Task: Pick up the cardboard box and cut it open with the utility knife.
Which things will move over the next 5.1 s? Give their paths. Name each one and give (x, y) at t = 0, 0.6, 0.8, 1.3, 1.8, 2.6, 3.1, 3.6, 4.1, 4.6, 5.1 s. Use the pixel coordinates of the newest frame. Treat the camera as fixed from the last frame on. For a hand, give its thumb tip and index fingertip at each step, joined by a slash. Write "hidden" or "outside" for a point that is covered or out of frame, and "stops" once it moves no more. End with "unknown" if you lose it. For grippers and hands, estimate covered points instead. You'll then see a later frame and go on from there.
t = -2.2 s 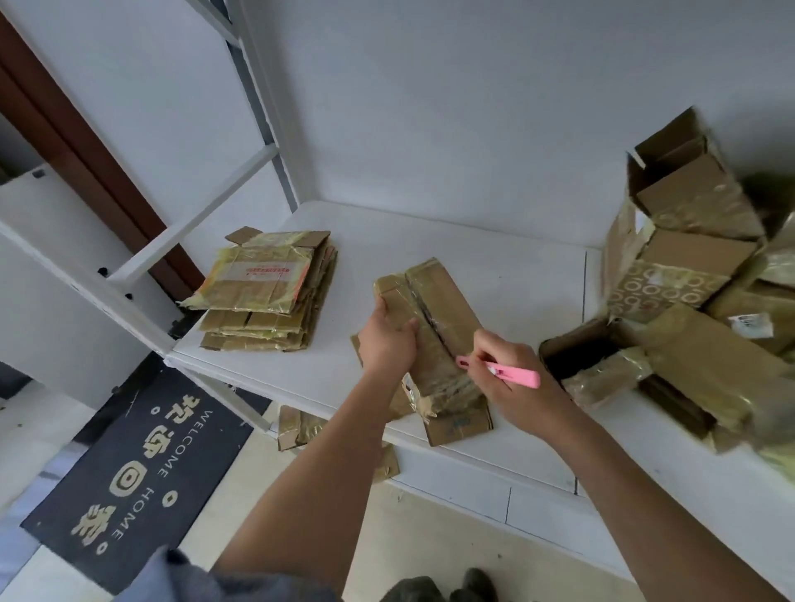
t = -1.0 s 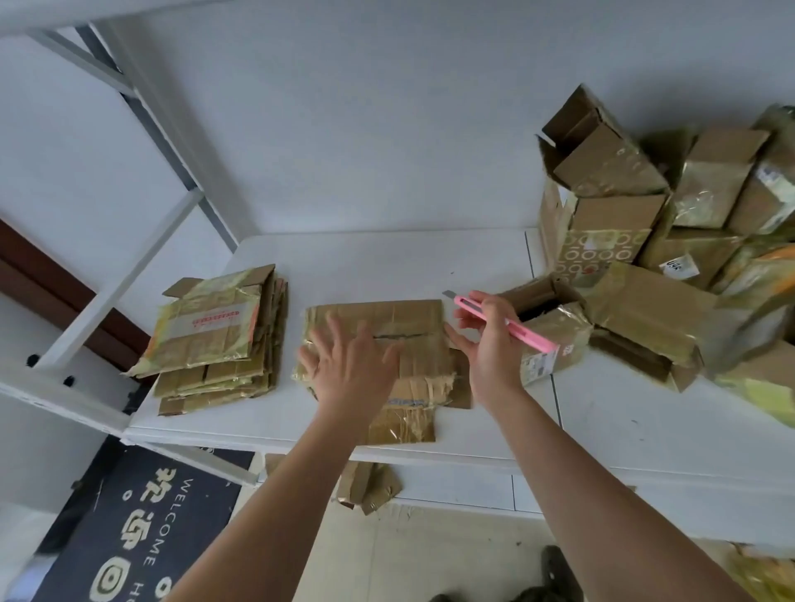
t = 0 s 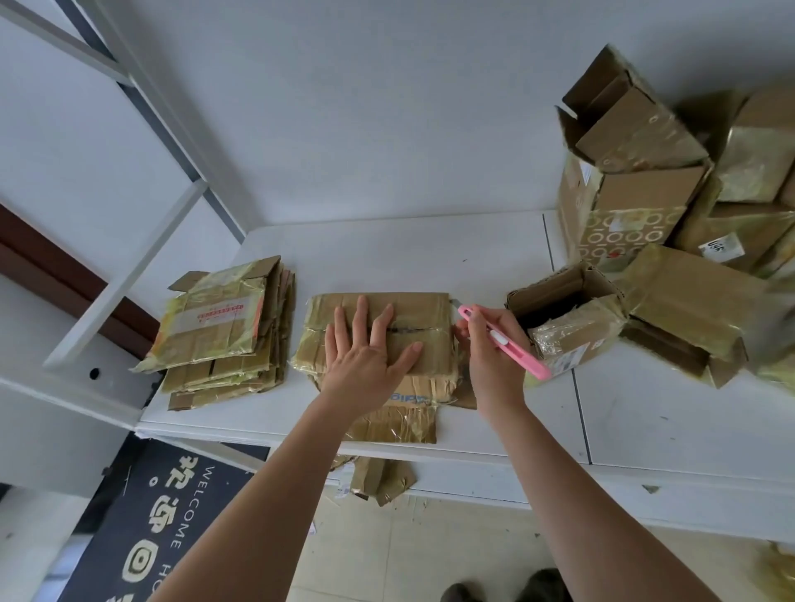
brown cardboard box with blue lettering: (379, 349) (380, 351) (381, 350) (382, 350) (381, 351) (400, 379) (383, 363) stops
pink utility knife: (502, 341) (519, 395) (533, 397) (511, 377) (547, 390) (520, 354) (525, 383) (524, 397) (540, 443) (575, 434) (600, 394)
left hand: (416, 343)/(387, 300) (415, 342)/(387, 302) (416, 341)/(388, 301) (416, 345)/(389, 304) (415, 346)/(391, 305) (425, 391)/(429, 321) (438, 384)/(425, 322) (432, 385)/(422, 323) (434, 387)/(424, 324) (430, 380)/(424, 321) (426, 369)/(395, 306)
right hand: (474, 312)/(469, 315) (481, 368)/(476, 376) (489, 369)/(485, 380) (476, 351)/(472, 357) (492, 359)/(493, 371) (493, 313)/(491, 312) (490, 346)/(487, 348) (483, 365)/(478, 369) (488, 412)/(490, 429) (523, 396)/(521, 406) (600, 398)/(603, 393)

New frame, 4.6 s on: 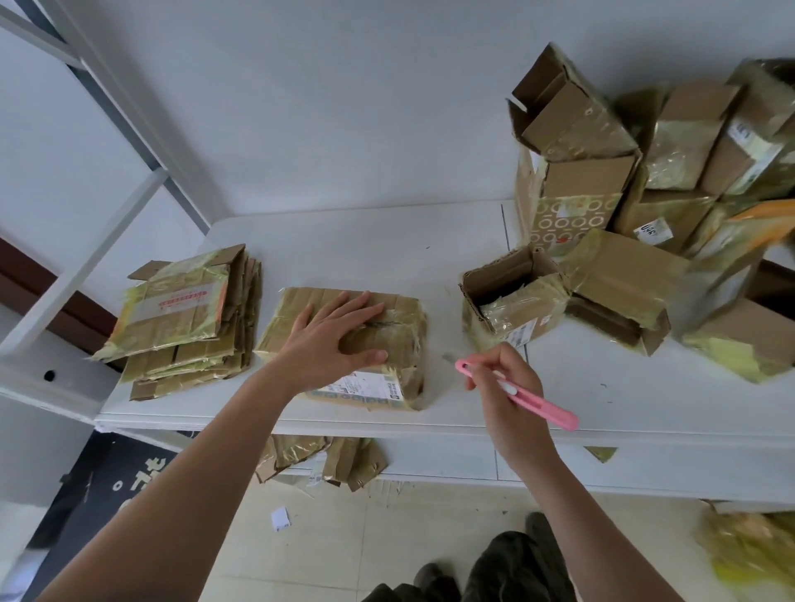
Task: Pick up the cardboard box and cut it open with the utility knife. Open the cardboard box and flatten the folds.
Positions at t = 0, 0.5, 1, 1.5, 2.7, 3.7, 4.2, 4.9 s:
brown cardboard box with blue lettering: (348, 341) (344, 341) (345, 347) (346, 340) (363, 341) (332, 312) (334, 310) (343, 303)
pink utility knife: (514, 392) (544, 363) (533, 364) stops
left hand: (387, 353)/(384, 301) (383, 342)/(355, 287) (353, 339)/(288, 307) (343, 328)/(334, 347) (342, 329)/(324, 338) (315, 307)/(282, 264) (294, 313)/(262, 273) (309, 298)/(273, 250)
right hand: (471, 362)/(470, 372) (545, 367)/(549, 364) (374, 335)/(382, 317) (345, 328)/(379, 309) (351, 296)/(370, 260) (318, 281)/(344, 241) (355, 259)/(343, 248) (365, 353)/(384, 277)

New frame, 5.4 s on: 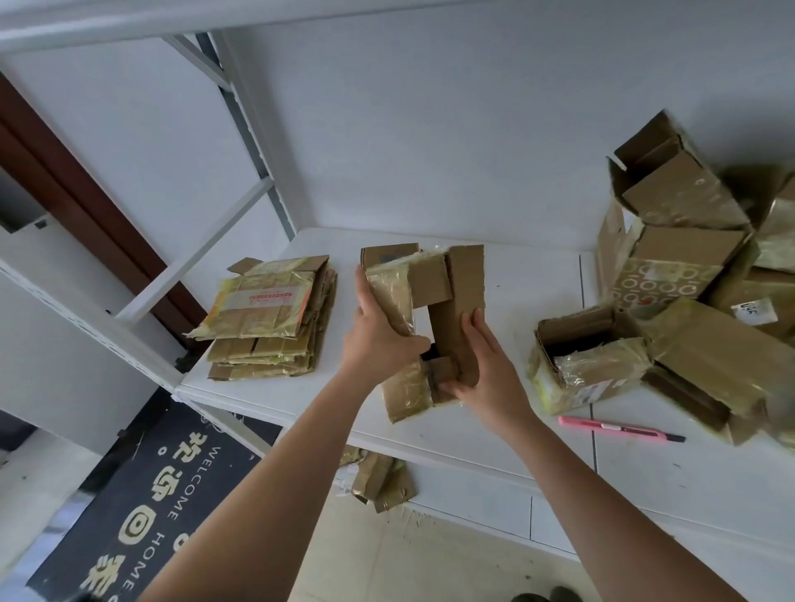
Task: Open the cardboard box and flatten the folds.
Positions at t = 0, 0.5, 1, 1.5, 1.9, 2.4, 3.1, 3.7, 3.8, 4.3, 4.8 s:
brown cardboard box with blue lettering: (425, 329) (440, 320) (423, 363) (426, 370) (427, 368) (426, 370) (416, 338) (425, 342) (421, 343) (420, 338) (397, 332)
left hand: (421, 345)/(359, 262) (413, 341)/(386, 255) (403, 335)/(377, 316) (399, 383)/(375, 332) (383, 385)/(374, 361) (367, 378)/(376, 335) (413, 346)/(407, 319) (417, 359)/(417, 328) (412, 359)/(413, 329) (431, 361)/(417, 331) (448, 346)/(412, 352)
right hand: (440, 383)/(465, 312) (458, 315)/(474, 244) (406, 385)/(414, 353) (403, 419)/(410, 374) (400, 408)/(401, 372) (401, 401)/(397, 369) (439, 369)/(429, 343) (427, 377)/(421, 383) (425, 375)/(419, 380) (432, 367)/(425, 367) (593, 451)/(596, 415)

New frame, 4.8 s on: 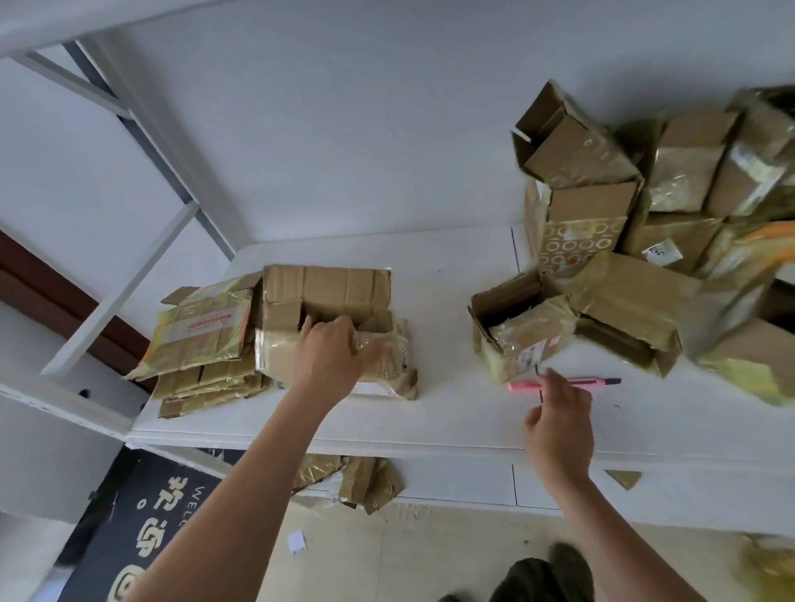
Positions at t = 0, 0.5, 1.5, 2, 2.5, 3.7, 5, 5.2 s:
pink utility knife: (562, 384) (508, 402) (453, 356) (460, 341) (471, 366) (538, 387) (496, 382) (496, 382)
left hand: (385, 337)/(351, 350) (391, 356)/(376, 338) (388, 348)/(381, 333) (387, 348)/(382, 333) (386, 346)/(380, 330) (384, 343)/(347, 327) (325, 391)/(298, 353) (325, 406)/(289, 376)
right hand: (540, 409)/(538, 375) (519, 424)/(525, 415) (422, 341)/(421, 347) (427, 328)/(425, 332) (433, 356)/(432, 362) (556, 402)/(563, 383) (361, 334)/(413, 313) (358, 351)/(394, 305)

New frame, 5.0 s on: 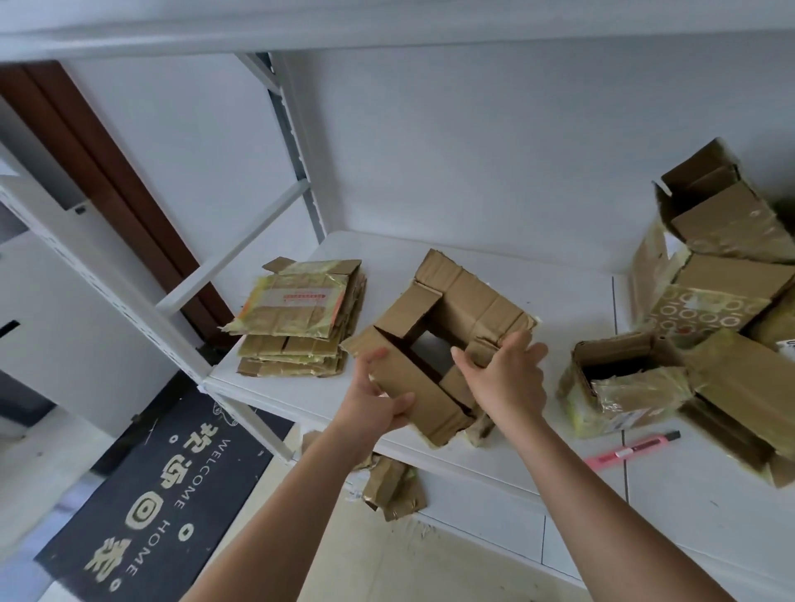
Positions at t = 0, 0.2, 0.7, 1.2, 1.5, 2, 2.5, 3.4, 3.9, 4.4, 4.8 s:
brown cardboard box with blue lettering: (437, 348) (426, 352) (425, 366) (441, 375) (442, 375) (447, 337) (463, 347) (434, 419) (436, 411) (416, 363) (440, 360)
left hand: (412, 397)/(392, 352) (409, 411)/(379, 372) (405, 376)/(353, 365) (335, 400)/(362, 386) (389, 382)/(381, 371) (371, 323)/(379, 330) (405, 336)/(404, 316) (367, 436)/(354, 439) (367, 390)/(366, 383) (336, 373)/(336, 369) (372, 391)/(330, 388)
right hand: (456, 349)/(512, 342) (446, 365)/(494, 329) (489, 379)/(492, 338) (536, 389)/(496, 376) (501, 342)/(512, 342) (532, 312)/(517, 317) (506, 352)/(540, 341) (453, 418)/(459, 377) (455, 424)/(462, 381) (445, 409)/(500, 364) (503, 369)/(509, 325)

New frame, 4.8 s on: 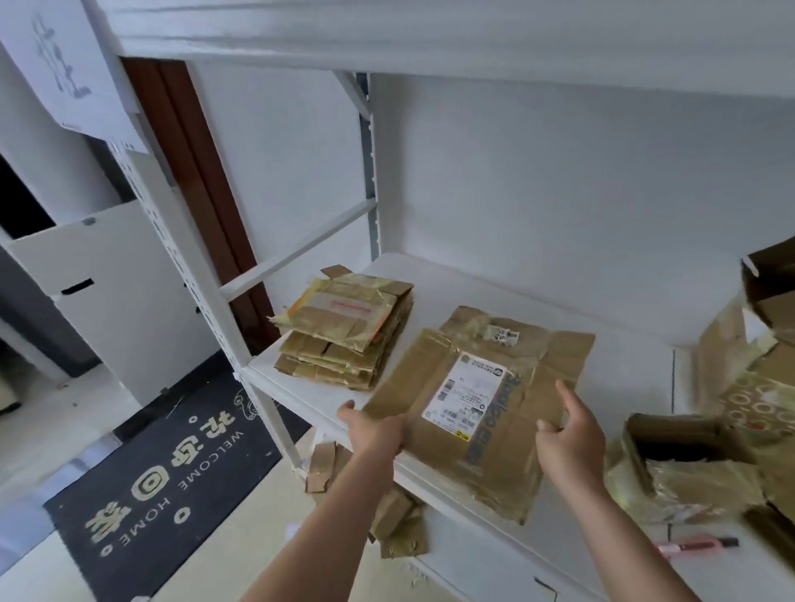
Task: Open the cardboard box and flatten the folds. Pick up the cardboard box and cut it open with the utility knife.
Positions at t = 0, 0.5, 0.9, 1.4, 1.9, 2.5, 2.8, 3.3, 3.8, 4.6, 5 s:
brown cardboard box with blue lettering: (478, 400) (432, 396) (450, 384) (440, 386) (439, 377) stops
pink utility knife: (689, 546) (689, 546) (689, 546) (689, 546) (689, 546) (689, 546) (689, 546) (689, 546) (708, 540) (777, 529) (730, 519)
small cardboard box with yellow tape: (686, 469) (686, 469) (686, 469) (686, 469) (686, 469) (675, 469) (651, 434) (575, 490) (567, 463) (623, 517) (621, 519)
left hand: (403, 415)/(360, 403) (349, 419)/(339, 408) (374, 414)/(368, 364) (429, 417)/(422, 382) (450, 387)/(447, 352) (589, 442)/(583, 410) (608, 438)/(589, 402) (611, 477)/(585, 432) (610, 445)/(555, 443) (636, 503)/(633, 523) (635, 501)/(638, 525)
right hand: (546, 424)/(559, 379) (494, 408)/(502, 371) (489, 407)/(510, 376) (453, 426)/(461, 391) (503, 395)/(496, 372) (629, 475)/(638, 464) (693, 440)/(686, 444) (643, 454)/(618, 472) (708, 542)/(710, 534) (691, 486)/(701, 491) (670, 482)/(678, 489)

